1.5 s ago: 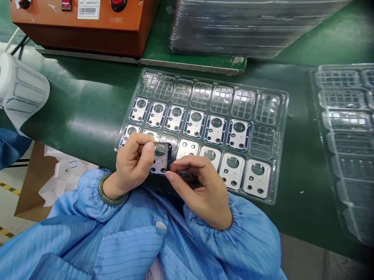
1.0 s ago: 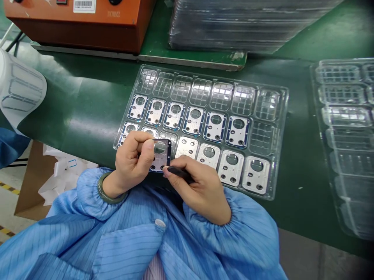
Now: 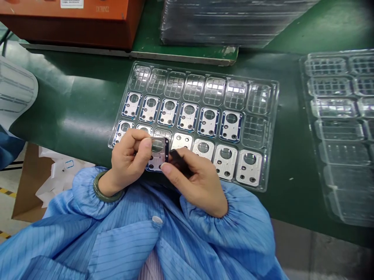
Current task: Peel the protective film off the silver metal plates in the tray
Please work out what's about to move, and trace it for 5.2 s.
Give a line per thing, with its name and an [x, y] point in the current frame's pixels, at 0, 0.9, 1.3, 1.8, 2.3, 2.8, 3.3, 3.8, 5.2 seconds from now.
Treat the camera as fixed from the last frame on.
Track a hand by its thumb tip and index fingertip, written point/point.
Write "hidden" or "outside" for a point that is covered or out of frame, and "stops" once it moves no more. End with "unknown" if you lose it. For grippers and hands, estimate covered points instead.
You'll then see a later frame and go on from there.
silver metal camera plate: [158, 154] [131, 140] [137, 142] [147, 155] [179, 142] [164, 143] [167, 146] [167, 148] [166, 145]
black tweezers: [179, 162] [179, 168] [179, 168] [223, 167] [222, 163] [264, 166] [244, 162] [237, 159] [237, 183]
left hand: [151, 142]/[153, 145] [141, 121]/[152, 124] [151, 128]/[161, 128] [166, 146]/[173, 153] [155, 148]/[177, 153] [163, 145]/[166, 145] [172, 153]/[166, 153] [171, 156]/[163, 155] [169, 151]/[166, 149]
right hand: [162, 164]/[167, 167] [164, 166]/[163, 165] [166, 164]/[164, 166] [197, 157]/[184, 150] [191, 152]/[184, 154] [266, 154]/[230, 148] [207, 152]/[216, 143] [196, 149]/[209, 142] [186, 165]/[204, 160]

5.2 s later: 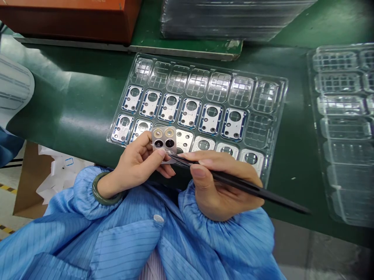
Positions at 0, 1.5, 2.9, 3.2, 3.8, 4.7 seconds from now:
silver metal camera plate: [165, 143] [169, 145] [172, 147] [172, 147] [171, 147] [160, 144]
black tweezers: [238, 184] [242, 168] [242, 159] [244, 158] [247, 162] [190, 160]
left hand: [168, 149]/[165, 147] [171, 154]/[167, 151] [173, 157]/[171, 149] [172, 157]/[171, 150] [172, 156]/[170, 150] [164, 148]/[160, 147]
right hand: [185, 164]/[205, 160] [206, 156]/[217, 155] [207, 146]/[216, 146] [208, 144]/[215, 146] [206, 144]/[215, 145] [169, 156]/[173, 150]

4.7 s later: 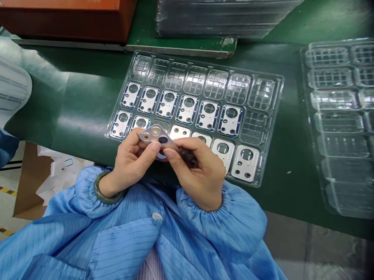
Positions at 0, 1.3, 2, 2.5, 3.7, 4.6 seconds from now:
black tweezers: [187, 156] [225, 163] [220, 162] [228, 163] [227, 161] [187, 176]
left hand: [161, 145]/[158, 143] [161, 145]/[159, 122] [162, 144]/[159, 121] [163, 146]/[161, 122] [156, 146]/[154, 129] [166, 158]/[166, 120]
right hand: [167, 153]/[171, 147] [188, 152]/[189, 147] [187, 156]/[192, 151] [189, 147]/[196, 143] [199, 150]/[196, 140] [183, 156]/[180, 148]

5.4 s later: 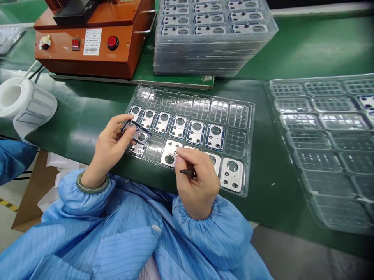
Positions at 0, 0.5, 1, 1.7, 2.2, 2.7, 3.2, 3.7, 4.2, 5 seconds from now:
silver metal camera plate: [136, 132] [158, 144] stops
black tweezers: [188, 172] [192, 172] [193, 171] [193, 168] [192, 163] [191, 165] [189, 164] [189, 164] [188, 164] [187, 171]
blue adhesive film frame: hidden hidden hidden hidden hidden hidden [39, 161] [11, 167] outside [63, 126]
white roll of adhesive frames: [26, 103] [26, 103] [26, 103] [26, 103] [31, 104] [34, 104] [36, 104] [32, 103] [40, 103] [45, 109]
left hand: [135, 130]/[132, 118] [154, 145]/[150, 148] [156, 162]/[161, 156] [45, 154]/[46, 153] [52, 149]/[65, 142] unknown
right hand: [180, 158]/[176, 154] [182, 157]/[178, 152] [182, 157]/[178, 152] [175, 156]/[176, 147] [175, 154]/[176, 147] [175, 154]/[175, 147] [172, 156]/[173, 148] [172, 157]/[175, 148] [172, 157]/[174, 149] [172, 160]/[170, 154]

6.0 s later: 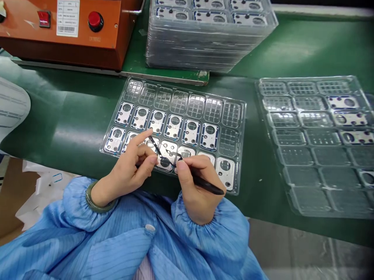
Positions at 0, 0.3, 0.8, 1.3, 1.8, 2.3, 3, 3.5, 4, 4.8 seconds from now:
silver metal camera plate: [167, 156] [167, 156] [167, 156] [167, 156] [167, 156] [167, 154] [161, 144] [164, 150] [163, 152] [168, 153]
black tweezers: [203, 184] [206, 185] [201, 184] [181, 173] [220, 177] [244, 196] [258, 202] [253, 200] [247, 198] [224, 194]
blue adhesive film frame: [164, 150] [176, 153] [174, 155] [169, 155] [192, 146] [210, 151] [221, 153] [217, 153] [212, 152] [190, 156]
left hand: [154, 159]/[155, 129] [156, 157]/[160, 145] [159, 154]/[156, 159] [161, 159]/[159, 161] [159, 156]/[161, 154] [165, 152]/[172, 139] [157, 156]/[162, 138] [159, 163]/[159, 146] [156, 162]/[161, 154] [169, 158]/[171, 152]
right hand: [179, 162]/[179, 166] [180, 163]/[179, 166] [180, 165]/[179, 169] [175, 166]/[175, 170] [195, 161]/[194, 166] [211, 166]/[207, 170] [221, 169]/[213, 172] [217, 168]/[212, 172] [211, 168]/[208, 170] [194, 168]/[194, 172]

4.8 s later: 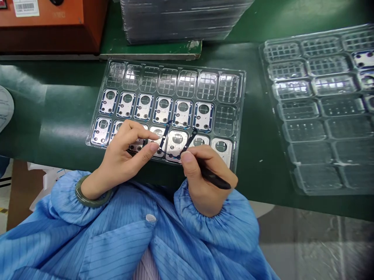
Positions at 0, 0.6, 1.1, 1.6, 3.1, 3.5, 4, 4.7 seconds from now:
black tweezers: [213, 177] [184, 165] [170, 161] [168, 161] [169, 161] stops
blue adhesive film frame: [178, 141] [161, 142] [158, 140] stops
left hand: [155, 144]/[157, 138] [150, 144]/[149, 146] stops
right hand: [182, 153]/[182, 157] [168, 151]/[169, 158] [161, 148]/[163, 156] stops

